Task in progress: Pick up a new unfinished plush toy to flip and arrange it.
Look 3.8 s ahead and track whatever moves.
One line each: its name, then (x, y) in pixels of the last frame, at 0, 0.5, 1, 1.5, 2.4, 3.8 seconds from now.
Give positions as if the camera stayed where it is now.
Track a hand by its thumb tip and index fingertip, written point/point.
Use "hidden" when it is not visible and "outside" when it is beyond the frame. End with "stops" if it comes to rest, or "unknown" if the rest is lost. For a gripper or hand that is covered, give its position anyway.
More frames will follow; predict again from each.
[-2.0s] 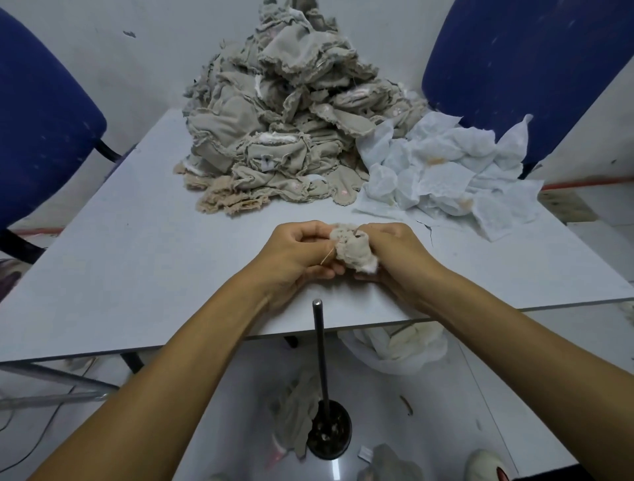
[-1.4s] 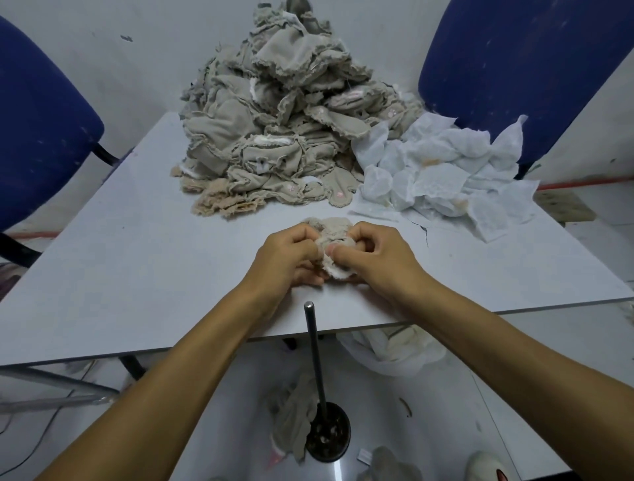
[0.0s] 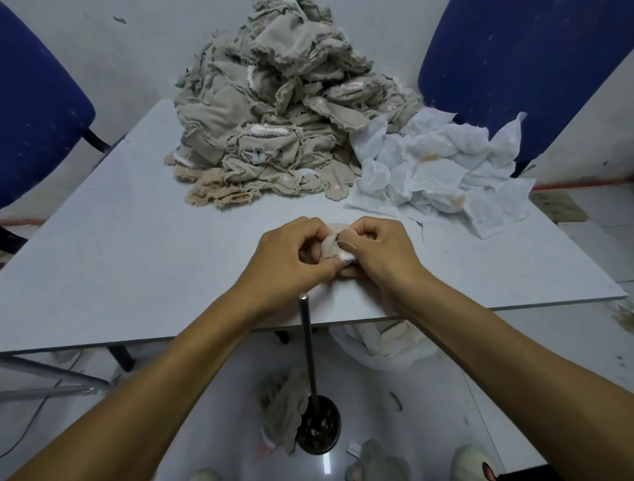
grey plush toy skin with pink hat: (338, 245) (323, 229) (341, 206) (327, 245) (312, 235) (292, 249)
left hand: (342, 260)/(332, 250) (319, 240)/(319, 238) (336, 232)/(336, 234) (329, 246)/(331, 187) (300, 239)/(305, 231) (285, 228)/(283, 201)
right hand: (335, 240)/(341, 248) (320, 240)/(328, 247) (346, 235)/(347, 247) (350, 243)/(357, 251) (331, 227)/(333, 212) (318, 237)/(319, 230)

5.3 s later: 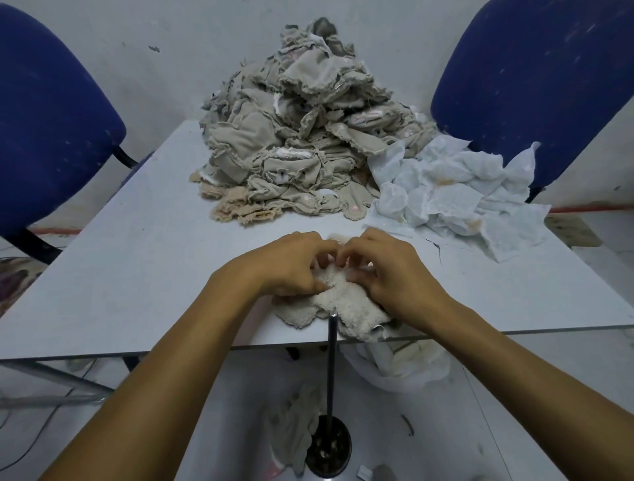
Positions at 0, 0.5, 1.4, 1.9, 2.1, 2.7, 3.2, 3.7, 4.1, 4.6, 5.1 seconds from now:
grey plush toy skin with pink hat: (337, 298) (330, 289) (336, 271) (337, 318) (345, 319) (349, 317) (348, 325) (338, 330) (335, 334) stops
left hand: (329, 284)/(342, 261) (333, 246)/(341, 247) (305, 286)/(304, 275) (326, 346)/(327, 330) (315, 296)/(302, 264) (297, 337)/(302, 350) (353, 334)/(347, 306) (342, 339)/(336, 322) (335, 353)/(332, 335) (342, 365)/(345, 338) (341, 367)/(342, 344)
right hand: (351, 276)/(340, 264) (334, 265)/(342, 250) (370, 281)/(372, 253) (369, 319)/(360, 301) (369, 316)/(361, 275) (367, 314)/(371, 261) (354, 327)/(363, 307) (365, 327)/(367, 328) (356, 337)/(365, 334) (350, 348)/(367, 346) (346, 347)/(352, 343)

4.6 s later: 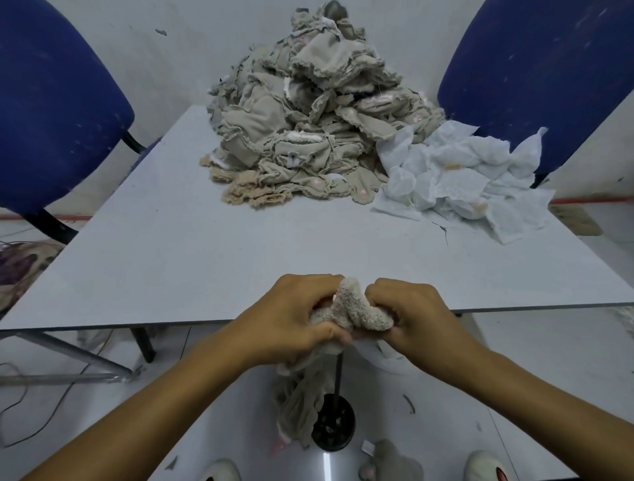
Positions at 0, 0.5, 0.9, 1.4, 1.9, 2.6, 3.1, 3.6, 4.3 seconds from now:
grey plush toy skin with pink hat: (347, 310) (346, 308) (339, 308) (340, 313) (334, 306) (337, 327) (350, 320) (380, 336) (381, 320)
metal rod on round black base: (338, 377) (338, 377) (338, 377) (338, 377) (338, 377) (338, 377) (343, 380) (370, 392) (367, 384)
left hand: (355, 335)/(359, 309) (354, 336)/(355, 315) (351, 339)/(353, 317) (358, 328)/(331, 306) (340, 322)/(319, 298) (341, 312)/(345, 297) (365, 324)/(372, 315) (403, 333)/(408, 322) (361, 325)/(337, 309)
right hand: (362, 321)/(379, 317) (358, 319)/(364, 315) (333, 321)/(331, 291) (348, 335)/(368, 323) (360, 295)/(363, 280) (347, 335)/(357, 330) (343, 349)/(341, 358) (372, 350)/(368, 353) (410, 328)/(407, 310)

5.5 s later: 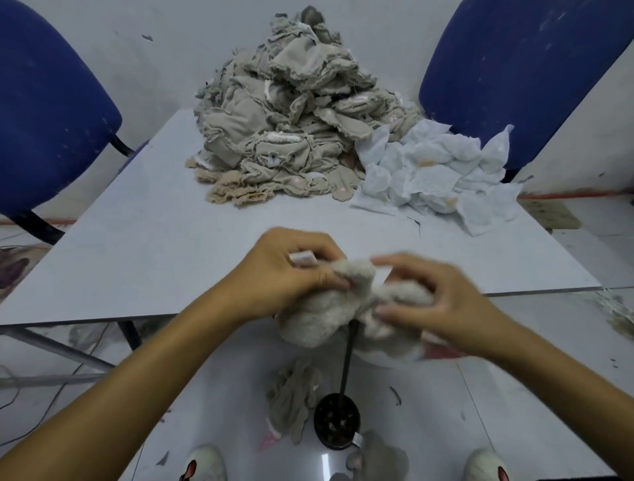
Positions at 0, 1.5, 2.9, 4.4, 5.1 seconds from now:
grey plush toy skin with pink hat: (355, 305) (339, 261) (319, 272) (329, 257) (331, 251)
small white fabric piece: hidden (366, 207) (343, 242) (342, 243) (339, 237)
left hand: (346, 284)/(347, 277) (336, 229)/(330, 230) (332, 236)/(334, 226) (321, 240)/(331, 232) (330, 226)/(332, 210)
right hand: (372, 316)/(366, 277) (372, 214)/(370, 196) (334, 244)/(337, 240) (350, 235)/(354, 226) (338, 237)/(335, 232)

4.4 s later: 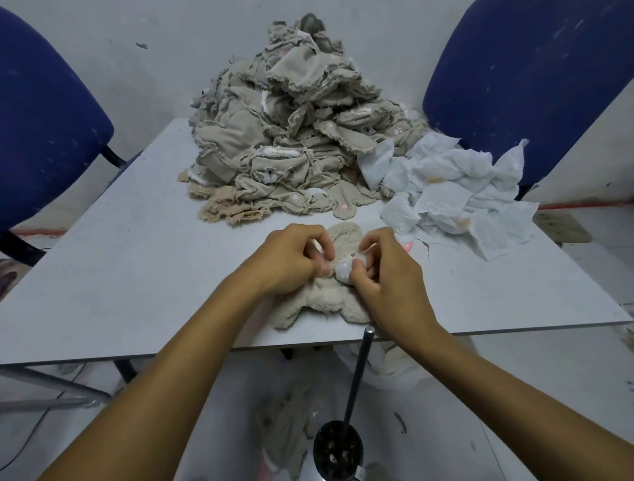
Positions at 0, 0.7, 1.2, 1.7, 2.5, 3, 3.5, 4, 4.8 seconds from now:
grey plush toy skin with pink hat: (330, 286) (332, 279) (329, 292) (328, 291) (336, 291) (341, 273) (330, 270) (329, 267) (327, 213)
left hand: (321, 266)/(332, 258) (331, 251)/(333, 235) (335, 252)/(339, 246) (327, 249)/(329, 239) (340, 275)/(362, 242) (339, 258)/(352, 210) (328, 251)/(335, 214) (328, 256)/(332, 184) (310, 193)/(307, 178)
right hand: (353, 261)/(357, 252) (340, 263)/(337, 257) (342, 259)/(339, 256) (338, 269)/(336, 247) (350, 254)/(351, 222) (355, 258)/(369, 191) (355, 262)/(348, 197) (351, 250)/(335, 205) (356, 207)/(356, 216)

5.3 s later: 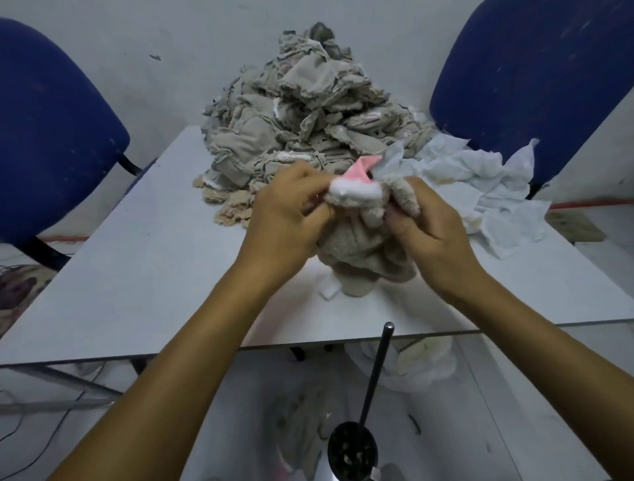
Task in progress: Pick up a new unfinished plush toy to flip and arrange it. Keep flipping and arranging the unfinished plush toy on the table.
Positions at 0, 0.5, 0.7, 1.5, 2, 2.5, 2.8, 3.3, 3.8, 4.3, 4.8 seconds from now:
grey plush toy skin with pink hat: (362, 228) (348, 224) (362, 230) (368, 198) (361, 203) (350, 226) (363, 207) (365, 225) (297, 410) stops
inside-out grey plush toy skin: (321, 200) (321, 200) (321, 200) (321, 200) (321, 200) (321, 200) (321, 200) (321, 200) (321, 200) (306, 201) (305, 213)
left hand: (338, 204)/(348, 188) (340, 202)/(334, 185) (328, 190)/(328, 164) (323, 174)/(328, 164) (317, 184)/(318, 157) (308, 188)/(315, 179) (319, 177)/(323, 162) (310, 149)/(325, 172) (319, 241)/(318, 216) (313, 240)/(318, 210) (301, 223)/(269, 207)
right hand: (383, 206)/(373, 191) (364, 227)/(372, 212) (375, 214)/(390, 209) (397, 197)/(406, 186) (383, 207)/(389, 199) (375, 205)/(384, 186) (386, 207)/(387, 209) (398, 180)/(379, 196) (344, 245)/(336, 227) (318, 214)/(315, 204) (310, 264)/(304, 259)

